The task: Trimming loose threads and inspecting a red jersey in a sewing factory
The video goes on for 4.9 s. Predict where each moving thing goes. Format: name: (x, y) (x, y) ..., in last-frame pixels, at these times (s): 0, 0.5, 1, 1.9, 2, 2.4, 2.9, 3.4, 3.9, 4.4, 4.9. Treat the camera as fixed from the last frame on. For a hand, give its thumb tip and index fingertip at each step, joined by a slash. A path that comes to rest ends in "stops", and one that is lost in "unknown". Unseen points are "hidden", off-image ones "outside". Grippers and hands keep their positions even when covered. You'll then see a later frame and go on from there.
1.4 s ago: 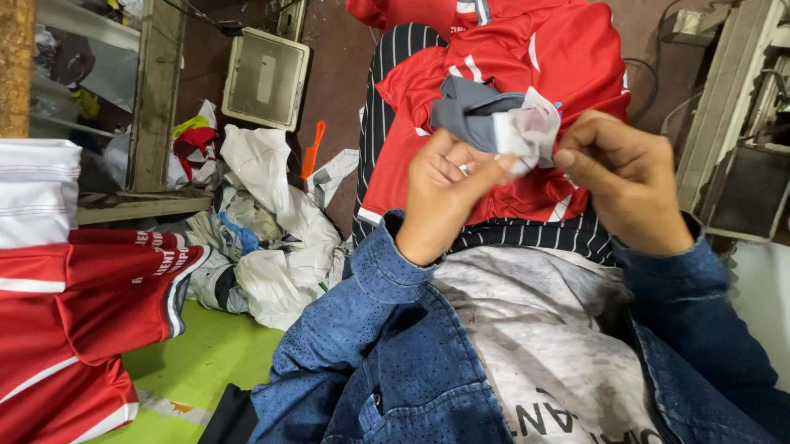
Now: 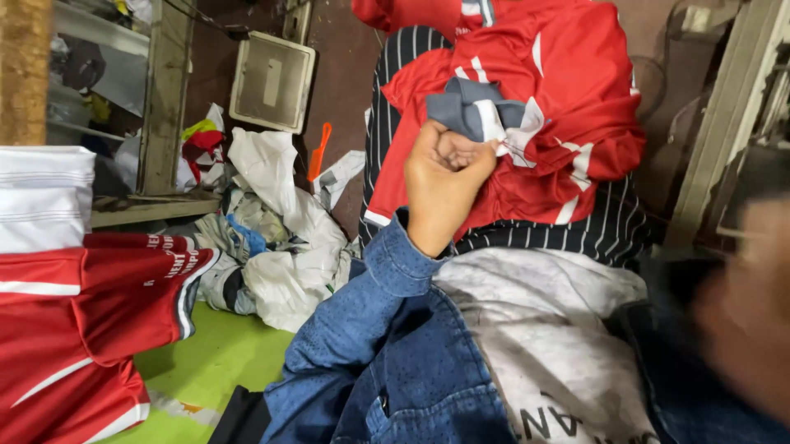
red jersey with grey and white collar: (525, 117) (522, 123) (524, 123) (521, 142) (522, 136) (521, 123) (528, 111) (523, 108) (532, 108) stops
yellow-handled scissors: hidden hidden outside outside outside (595, 13) (524, 192) (512, 195) outside outside outside
left hand: (494, 142)/(461, 141) (465, 126)/(445, 114) (440, 113)/(416, 108) (476, 143)/(468, 117) (477, 140)/(467, 118) (467, 117)/(458, 117) (440, 106)/(445, 111) (440, 109)/(445, 113) (428, 103)/(424, 113) (432, 93)/(436, 93) (495, 141)/(500, 138)

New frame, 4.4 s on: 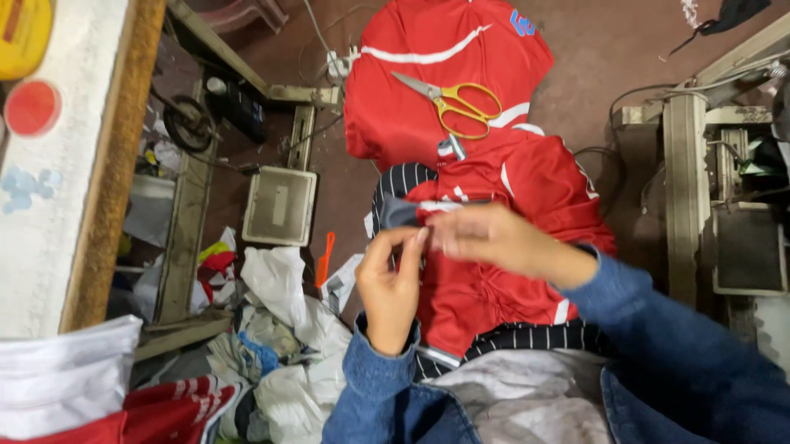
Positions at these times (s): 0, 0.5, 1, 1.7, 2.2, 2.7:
thin thread: hidden (491, 246) (466, 240) (479, 262) (485, 266) (470, 252)
left hand: (419, 235)/(422, 235) (477, 266)/(482, 261) (445, 255)/(455, 251) (470, 261)/(463, 265) (481, 269)/(466, 278) (437, 250)/(417, 265)
right hand: (441, 244)/(426, 226) (499, 223)/(496, 224) (483, 231)/(477, 235) (485, 253)/(485, 268) (494, 255)/(493, 272) (503, 247)/(502, 264)

